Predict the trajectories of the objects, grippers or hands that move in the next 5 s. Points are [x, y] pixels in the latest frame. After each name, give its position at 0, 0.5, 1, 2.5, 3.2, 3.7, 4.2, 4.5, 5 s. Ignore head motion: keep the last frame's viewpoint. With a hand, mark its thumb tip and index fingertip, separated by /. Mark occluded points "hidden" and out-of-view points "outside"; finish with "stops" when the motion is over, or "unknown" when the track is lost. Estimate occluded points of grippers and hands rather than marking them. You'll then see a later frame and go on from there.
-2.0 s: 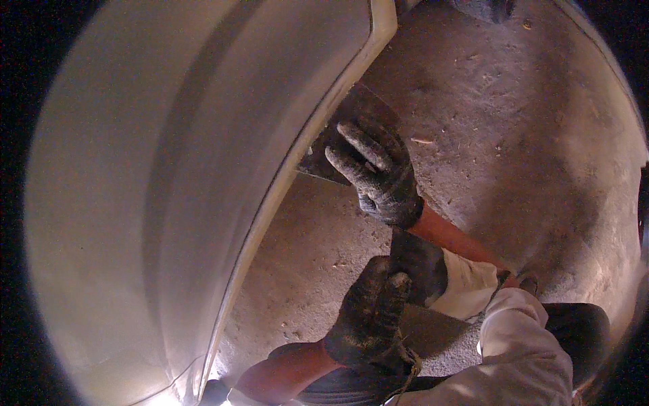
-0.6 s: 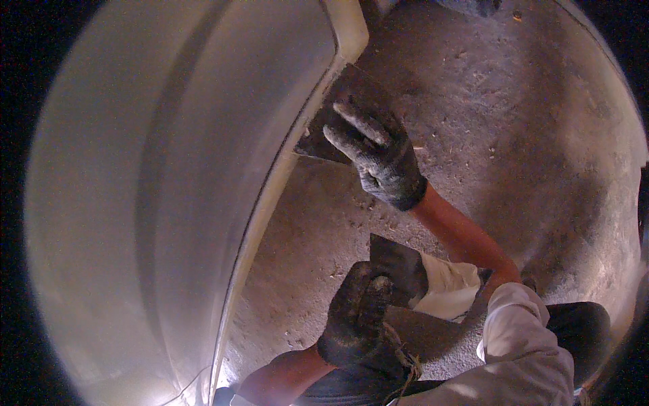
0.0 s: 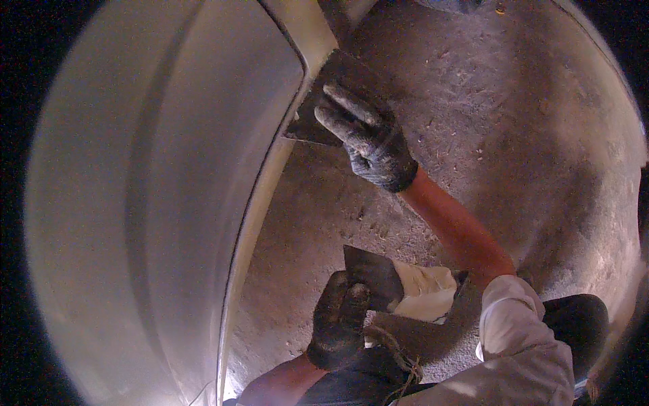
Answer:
metal putty scraper: [335, 99] [336, 85] [333, 77] [319, 161] [328, 130] [326, 136] [351, 57] [349, 96] [339, 91]
right hand: [353, 132]/[318, 114] [359, 117]/[327, 98] [358, 110]/[326, 90] [327, 186]/[300, 171] [331, 162]/[308, 148] [338, 165]/[309, 153] [373, 81]/[361, 54] [363, 118]/[331, 96] [356, 120]/[322, 100]

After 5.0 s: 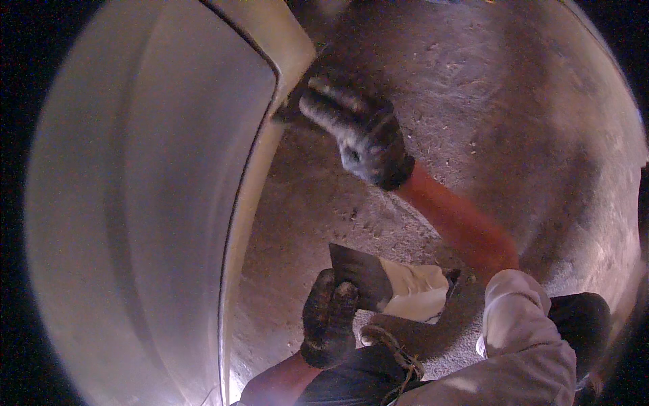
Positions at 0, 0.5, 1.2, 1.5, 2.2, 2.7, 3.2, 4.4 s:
metal putty scraper: [322, 91] [328, 60] [298, 122] [321, 81] [338, 124] [342, 216] [339, 297] [313, 90]
metal putty scraper loaded with filler: [388, 284] [377, 274] [377, 278] [369, 278] [278, 321] [300, 356] [269, 313] [311, 329]
left hand: [348, 287]/[359, 279] [336, 274]/[351, 266] [336, 280]/[341, 268] [328, 279]/[336, 270] [251, 333]/[240, 315] [273, 366]/[279, 362] [255, 341]/[238, 327] [286, 332]/[293, 329]
right hand: [342, 121]/[304, 103] [341, 79]/[339, 69] [327, 139]/[307, 120] [324, 120]/[325, 111] [359, 136]/[360, 112] [350, 224]/[343, 211] [337, 319]/[333, 299] [321, 111]/[327, 98]

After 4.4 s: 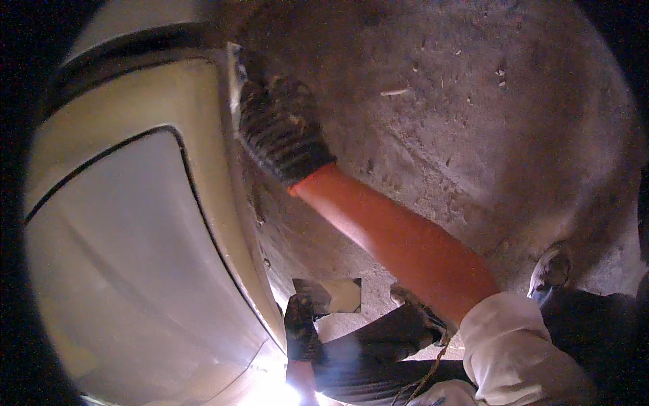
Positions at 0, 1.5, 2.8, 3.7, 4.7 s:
metal putty scraper: [241, 86] [218, 67] [257, 74] [235, 131] [248, 117]
metal putty scraper loaded with filler: [328, 296] [331, 300] [329, 302] [337, 307] [335, 305]
right hand: [261, 101]/[262, 84] [229, 82]/[191, 88] [242, 59]/[238, 34] [261, 154]/[249, 132] [268, 149]/[256, 126]

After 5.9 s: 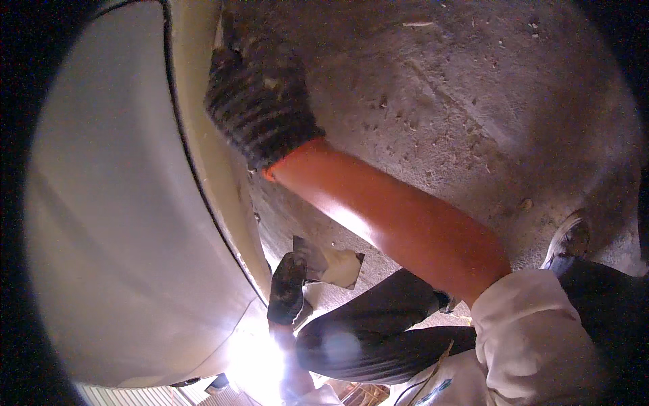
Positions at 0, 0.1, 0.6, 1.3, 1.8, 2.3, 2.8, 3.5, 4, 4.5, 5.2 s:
metal putty scraper: [225, 36] [204, 63] [225, 150] [206, 155] [353, 161] [380, 161] [275, 173] [246, 138] [205, 133] [319, 200] [281, 243]
metal putty scraper loaded with filler: [326, 263] [326, 264] [330, 270] [335, 278] [324, 175] [328, 111] [322, 163] [317, 206] [317, 260] [318, 311] [341, 320]
left hand: [302, 262]/[306, 260] [301, 264]/[305, 260] [303, 273]/[303, 264] [307, 268]/[307, 254] [306, 195]/[300, 181] [315, 129]/[300, 113] [302, 217]/[302, 206] [299, 226]/[298, 216] [303, 251]/[299, 242] [314, 320]/[313, 311] [328, 323]/[331, 318]
right hand: [255, 90]/[256, 55] [253, 111]/[251, 76] [245, 174]/[237, 138] [261, 176]/[243, 151] [375, 174]/[357, 159] [394, 168]/[385, 156] [298, 152]/[293, 144] [261, 164]/[265, 139] [253, 175]/[254, 143] [309, 179]/[309, 150] [287, 241]/[283, 223]

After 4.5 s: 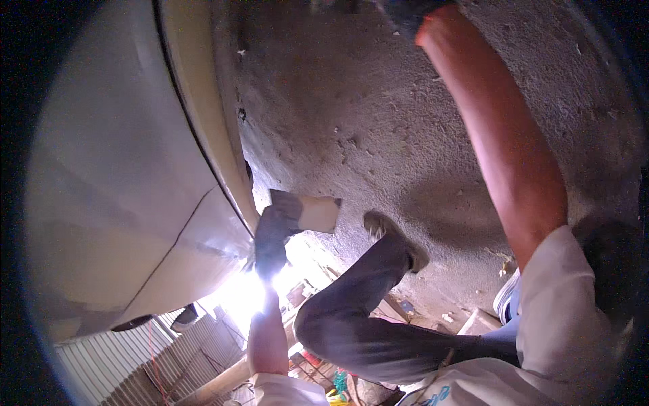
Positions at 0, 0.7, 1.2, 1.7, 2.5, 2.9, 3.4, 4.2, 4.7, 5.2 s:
metal putty scraper: [340, 5] [261, 83] [236, 117] [249, 103] [244, 133] [247, 152] [299, 153] [384, 161] [274, 182] [249, 181]
metal putty scraper loaded with filler: [304, 212] [335, 231] [327, 231] [328, 231] [333, 243] [334, 251] [333, 197] [322, 185] [303, 235] [305, 231]
left hand: [298, 225]/[297, 212] [316, 234]/[321, 227] [302, 238]/[317, 233] [307, 232]/[316, 227] [313, 243]/[319, 241] [316, 250]/[322, 249] [321, 194]/[321, 186] [307, 187]/[311, 177] [299, 244]/[293, 234] [291, 237]/[290, 226]
right hand: outside [272, 81]/[269, 48] [249, 129]/[240, 109] [257, 107]/[245, 88] [254, 125]/[251, 111] [263, 133]/[264, 121] [340, 108]/[332, 103] [396, 174]/[397, 159] [275, 181]/[271, 170] [249, 185]/[245, 175]

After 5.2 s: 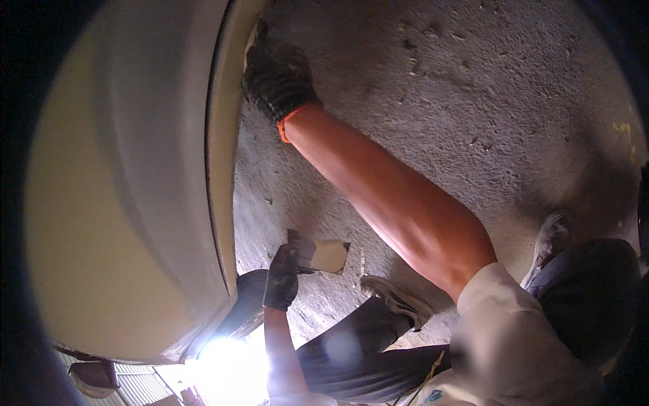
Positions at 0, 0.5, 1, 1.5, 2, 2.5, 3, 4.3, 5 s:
metal putty scraper: [253, 49] [259, 58] [274, 82] [289, 106] [303, 130] [334, 110] [248, 193] [194, 206] [172, 235]
metal putty scraper loaded with filler: [317, 253] [321, 248] [326, 248] [329, 251] [319, 240] [301, 216] [194, 256] [236, 231] [188, 216]
left hand: [291, 263]/[288, 246] [296, 254]/[294, 240] [306, 250]/[307, 242] [310, 256]/[313, 240] [307, 250]/[309, 234] [292, 235]/[290, 218] [203, 285]/[198, 267] [226, 259]/[211, 236] [187, 255]/[186, 232]
right hand: [248, 62]/[255, 30] [259, 36]/[277, 14] [273, 49]/[283, 51] [283, 90]/[289, 80] [308, 117]/[306, 92] [337, 107]/[342, 82] [264, 210]/[249, 180] [209, 230]/[210, 203] [200, 257]/[169, 266]

